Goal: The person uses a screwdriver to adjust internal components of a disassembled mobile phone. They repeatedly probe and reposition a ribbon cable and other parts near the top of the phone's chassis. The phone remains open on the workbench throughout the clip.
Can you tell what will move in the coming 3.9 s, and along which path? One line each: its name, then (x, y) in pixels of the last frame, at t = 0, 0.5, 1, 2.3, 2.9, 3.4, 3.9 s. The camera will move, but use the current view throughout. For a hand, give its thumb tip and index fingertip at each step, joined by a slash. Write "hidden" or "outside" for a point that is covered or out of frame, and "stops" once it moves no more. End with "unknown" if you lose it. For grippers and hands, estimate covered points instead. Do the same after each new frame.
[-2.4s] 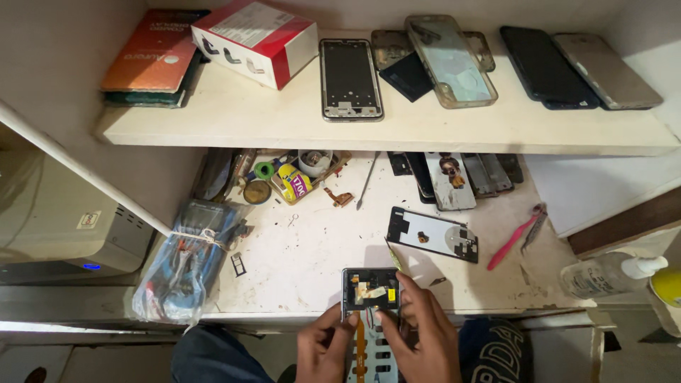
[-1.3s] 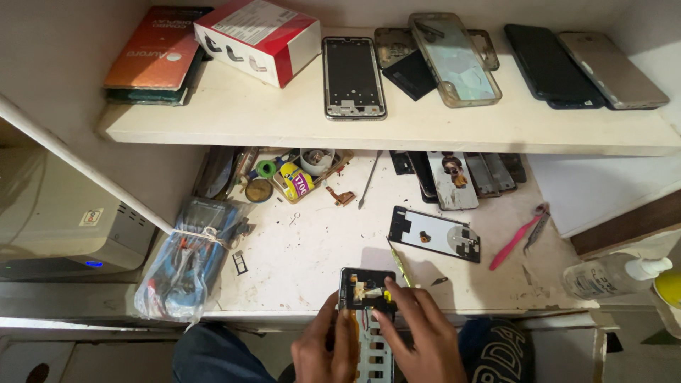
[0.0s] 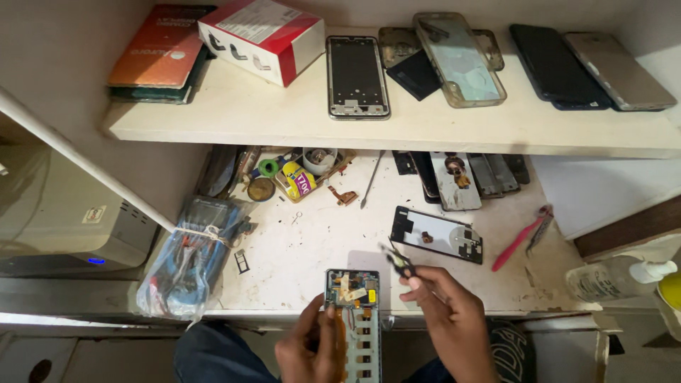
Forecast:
disassembled smartphone: (353, 330) (339, 333) (344, 331) (366, 335) (371, 339) stops
black plastic motherboard cover: (398, 262) (391, 263) (384, 233) stops
left hand: (329, 313)/(325, 298) (315, 318)/(308, 307) (318, 317)/(315, 302) (354, 316)/(336, 300) (363, 322)/(346, 301) stops
right hand: (413, 283)/(407, 273) (404, 279)/(401, 267) (399, 260)/(400, 244) (374, 319)/(376, 290) (380, 308)/(387, 301) (388, 299)/(388, 289) (386, 302)/(397, 273)

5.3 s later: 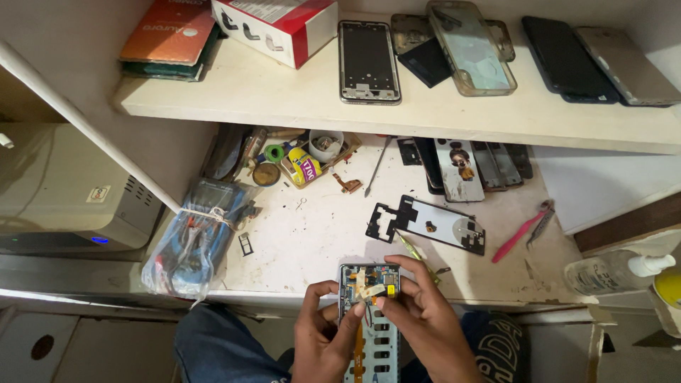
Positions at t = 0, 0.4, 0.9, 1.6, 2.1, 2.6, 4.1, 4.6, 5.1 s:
right hand: (381, 300)/(386, 262) (377, 300)/(384, 265) (375, 305)/(384, 264) (379, 299)/(385, 268) (375, 299)/(383, 269) (387, 292)/(384, 266) (381, 298)/(374, 272) stops

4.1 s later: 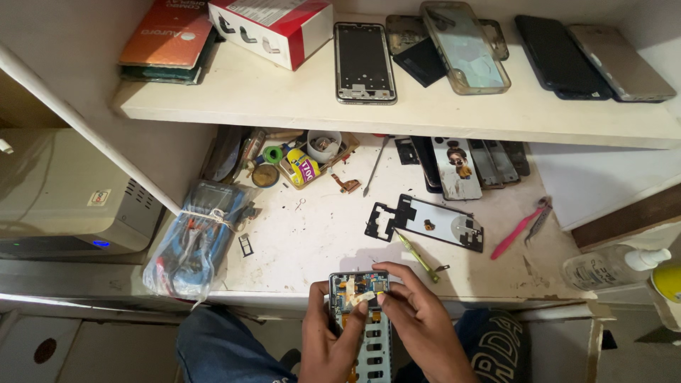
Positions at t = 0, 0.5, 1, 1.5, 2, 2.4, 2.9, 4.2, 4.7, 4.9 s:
disassembled smartphone: (363, 332) (363, 332) (362, 333) (366, 333) (367, 332) (369, 332) (359, 310) (388, 308) stops
left hand: (363, 302)/(351, 293) (363, 303)/(349, 294) (350, 299)/(346, 295) (349, 302)/(350, 296) (338, 294)/(344, 289) (340, 295)/(348, 286) (320, 284)/(323, 267) (353, 284)/(361, 271) (360, 291)/(369, 275) (357, 290)/(364, 276)
right hand: (381, 296)/(374, 270) (380, 296)/(374, 271) (379, 297)/(372, 271) (383, 297)/(377, 271) (384, 296)/(376, 269) (386, 295)/(380, 269) (357, 352)/(373, 284) (429, 304)/(398, 294) (427, 297)/(369, 284) (425, 301)/(376, 289)

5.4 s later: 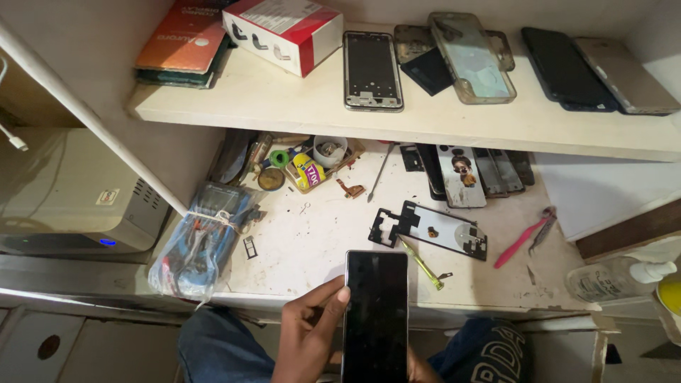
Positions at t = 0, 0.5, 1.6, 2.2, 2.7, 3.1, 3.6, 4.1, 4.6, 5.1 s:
disassembled smartphone: (376, 319) (378, 320) (370, 328) (374, 326) (377, 324) (375, 323) (323, 322) (336, 321) stops
left hand: (344, 292)/(350, 282) (346, 296)/(352, 285) (343, 277)/(333, 301) (339, 282)/(347, 289) (351, 293)/(348, 278) (353, 301)/(347, 273) (261, 283)/(317, 245) (277, 273)/(333, 242) (288, 272)/(362, 275) (288, 283)/(350, 275)
right hand: (377, 350)/(358, 326) (376, 367)/(370, 323) (406, 322)/(372, 306) (413, 321)/(386, 309) (419, 321)/(390, 307) (418, 321)/(393, 308) (373, 356)/(370, 342) (382, 344)/(389, 337) (378, 342)/(385, 334) (368, 331)/(357, 309)

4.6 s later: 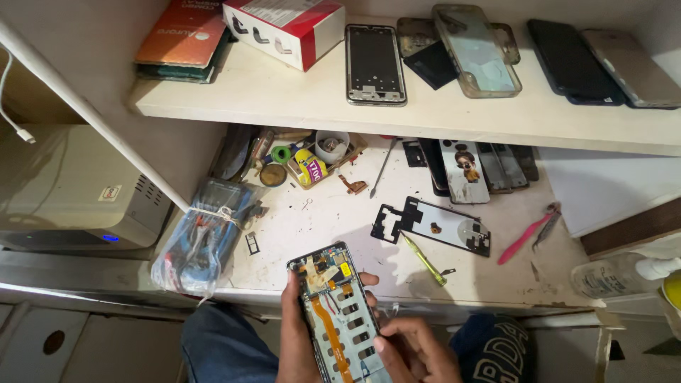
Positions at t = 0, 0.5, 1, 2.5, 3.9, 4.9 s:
disassembled smartphone: (339, 317) (344, 320) (344, 322) (357, 326) stops
left hand: (290, 269)/(365, 271) (291, 279)/(352, 271) (298, 285)/(347, 271) (323, 301)/(344, 290) (308, 283)/(360, 280) (310, 294)/(353, 282)
right hand: (381, 339)/(387, 330) (371, 327)/(359, 305) (371, 328)/(360, 305) (370, 315)/(384, 305) (376, 325)/(370, 297) (383, 330)/(372, 308)

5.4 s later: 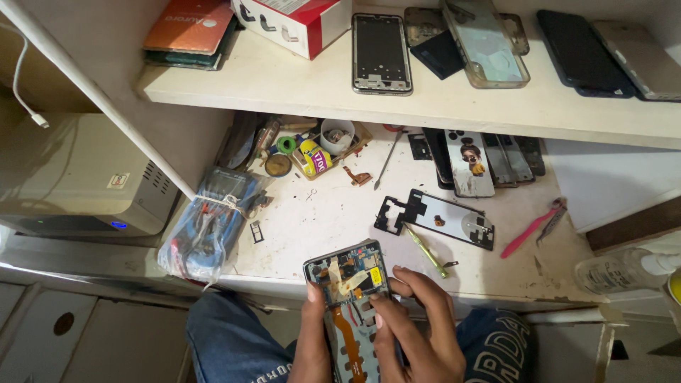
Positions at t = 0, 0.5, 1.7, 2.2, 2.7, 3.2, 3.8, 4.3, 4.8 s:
disassembled smartphone: (354, 316) (355, 316) (357, 309) (365, 302) (360, 301) (362, 305) stops
left hand: (311, 284)/(353, 274) (309, 280)/(352, 271) (317, 263)/(372, 273) (327, 255)/(376, 262) (323, 256)/(370, 257) (326, 259)/(374, 266) (327, 256)/(378, 263) (330, 259)/(382, 265) (330, 256)/(376, 262)
right hand: (383, 316)/(374, 298) (382, 317)/(378, 296) (380, 310)/(371, 283) (387, 297)/(379, 273) (382, 300)/(373, 274) (383, 303)/(375, 275) (393, 305)/(385, 276) (390, 307)/(382, 278) (395, 313)/(379, 278)

